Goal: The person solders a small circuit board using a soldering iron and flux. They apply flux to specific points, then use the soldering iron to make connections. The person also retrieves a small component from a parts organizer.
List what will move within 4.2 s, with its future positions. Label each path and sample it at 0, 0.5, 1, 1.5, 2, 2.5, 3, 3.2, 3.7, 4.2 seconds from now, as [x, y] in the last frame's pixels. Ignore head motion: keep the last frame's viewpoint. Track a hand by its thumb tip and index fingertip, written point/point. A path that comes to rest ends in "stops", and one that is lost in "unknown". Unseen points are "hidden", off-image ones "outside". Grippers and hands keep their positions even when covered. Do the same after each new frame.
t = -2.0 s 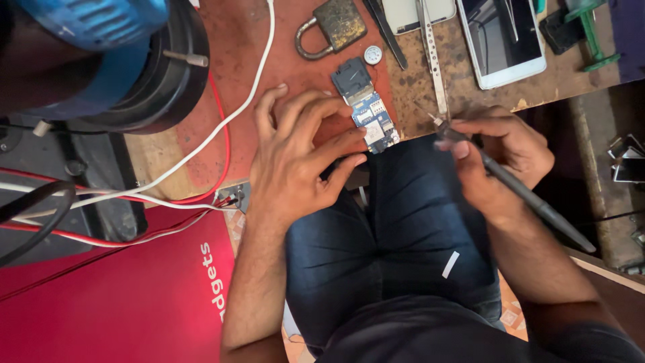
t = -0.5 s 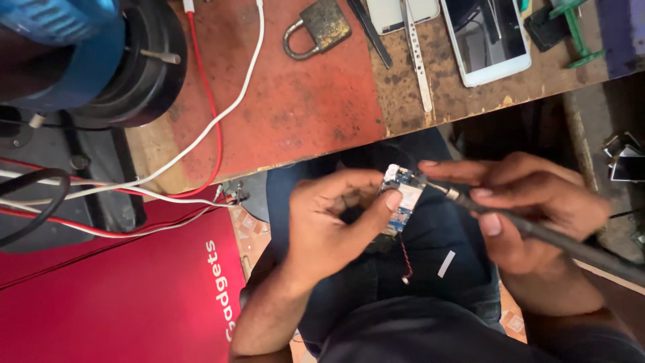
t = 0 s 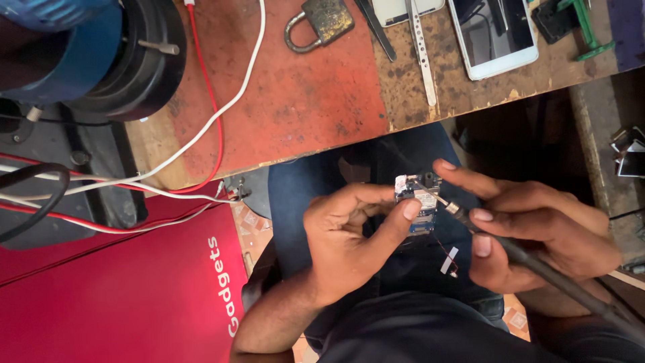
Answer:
small blue circuit board: [416, 204] [417, 204] [419, 205] [419, 206] [419, 206] [418, 206] [418, 206] [418, 206] [398, 186] [405, 170]
black soldering iron: [519, 256] [515, 260] [514, 266] [514, 266] [514, 266] [514, 265] [513, 266] [513, 266] [621, 227] outside
left hand: [410, 209]/[403, 195] [409, 210]/[404, 194] [412, 212]/[406, 194] [413, 212]/[406, 194] [413, 213]/[406, 194] [412, 213]/[406, 192] [410, 213]/[402, 192] [410, 213]/[403, 191] [386, 176]/[386, 162] [405, 171]/[404, 142]
right hand: [476, 230]/[480, 223] [463, 231]/[472, 224] [463, 241]/[469, 224] [460, 235]/[469, 223] [462, 240]/[469, 223] [466, 237]/[471, 225] [460, 238]/[468, 226] [457, 235]/[466, 224] [603, 187]/[604, 167] outside

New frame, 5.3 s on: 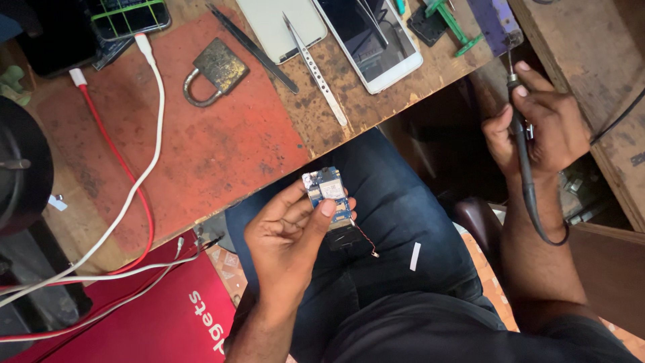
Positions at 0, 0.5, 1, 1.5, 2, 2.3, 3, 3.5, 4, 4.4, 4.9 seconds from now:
small blue circuit board: [332, 202] [340, 206] [344, 213] stops
black soldering iron: [523, 149] [481, 206] [437, 245] [433, 248] stops
left hand: [329, 205]/[322, 176] [340, 215]/[329, 184] [344, 228]/[328, 195] [348, 229]/[328, 197] [347, 230]/[328, 196] [348, 230]/[329, 196] [349, 231]/[320, 187] [350, 230]/[304, 181] stops
right hand: [503, 95]/[520, 100] [447, 193]/[450, 177] [390, 230]/[392, 218] [385, 232]/[390, 218] [382, 240]/[385, 223] [382, 239]/[386, 222] [381, 238]/[386, 221] [381, 236]/[388, 223] [383, 236]/[388, 223] [380, 233]/[385, 223] [381, 225]/[387, 218]

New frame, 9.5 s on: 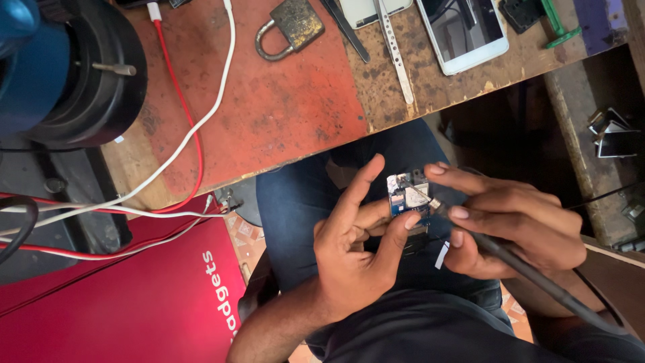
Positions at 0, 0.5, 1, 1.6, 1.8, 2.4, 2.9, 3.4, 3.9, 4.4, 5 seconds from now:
small blue circuit board: [409, 200] [410, 197] [317, 147] [293, 117] stops
wooden drawer: hidden hidden hidden hidden hidden hidden hidden hidden [292, 245] outside outside
clear plastic parts organizer: hidden hidden hidden hidden hidden hidden hidden hidden [361, 151] [370, 160] [398, 276]
red and white cables: [141, 230] [141, 230] [141, 230] [141, 230] [141, 230] [141, 230] [105, 271] [71, 269] [18, 279] stops
left hand: [412, 218]/[376, 156] [409, 214]/[375, 153] [294, 164]/[310, 126] [293, 173]/[301, 153] [313, 200]/[323, 187] [287, 169]/[283, 163] [220, 216]/[220, 209] [146, 228]/[126, 236] [118, 334]/[119, 321] [291, 196]/[265, 195] [249, 316]/[239, 303]
right hand: [446, 222]/[458, 214] [450, 217]/[460, 204] outside outside outside [612, 215]/[602, 210] [360, 231]/[357, 218] [261, 209]/[261, 190] [294, 256]/[298, 241] [445, 161]/[489, 170] [488, 336]/[565, 291]

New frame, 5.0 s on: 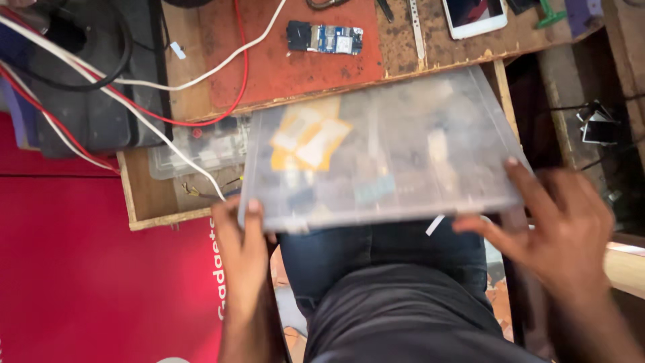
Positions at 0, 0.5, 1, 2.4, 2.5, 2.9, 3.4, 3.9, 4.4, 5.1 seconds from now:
clear plastic parts organizer: [383, 153] [375, 168] [375, 173] [365, 204] [363, 208] [360, 223] stops
small clear packet of components: hidden hidden hidden [383, 188] [383, 188] [383, 188] [383, 209] [386, 257] [390, 259] [379, 239]
left hand: [254, 202]/[246, 200] [320, 275]/[288, 245] [305, 270]/[293, 252] unknown
right hand: [457, 221]/[513, 166] [468, 253]/[471, 232] [523, 175]/[469, 164] [483, 207]/[471, 195] [486, 210]/[471, 199] [442, 234]/[442, 224] [390, 236]/[387, 237] [402, 274]/[412, 270] [394, 269]/[392, 246] [384, 252]/[390, 249]

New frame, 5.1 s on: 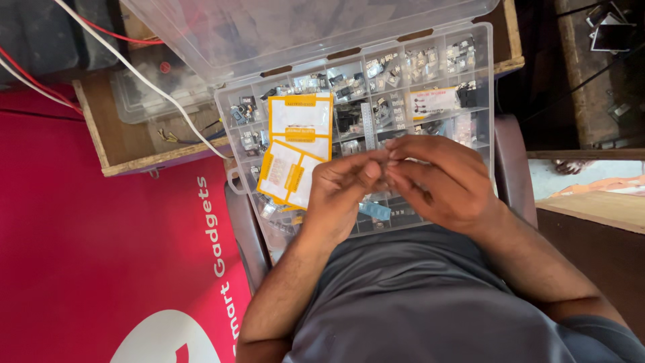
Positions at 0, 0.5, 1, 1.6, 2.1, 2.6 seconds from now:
small clear packet of components: [383, 163] [361, 154] [397, 151] [418, 143] [414, 136] hidden
left hand: [371, 169]/[383, 154] [346, 153]/[360, 132] [384, 163]/[385, 135] [391, 171]/[398, 152] [398, 164]/[398, 140] [329, 146]/[328, 134]
right hand: [388, 171]/[395, 163] [384, 185]/[394, 178] [469, 107]/[390, 100] [455, 95]/[369, 100] [453, 95]/[369, 100] [594, 90]/[498, 74]

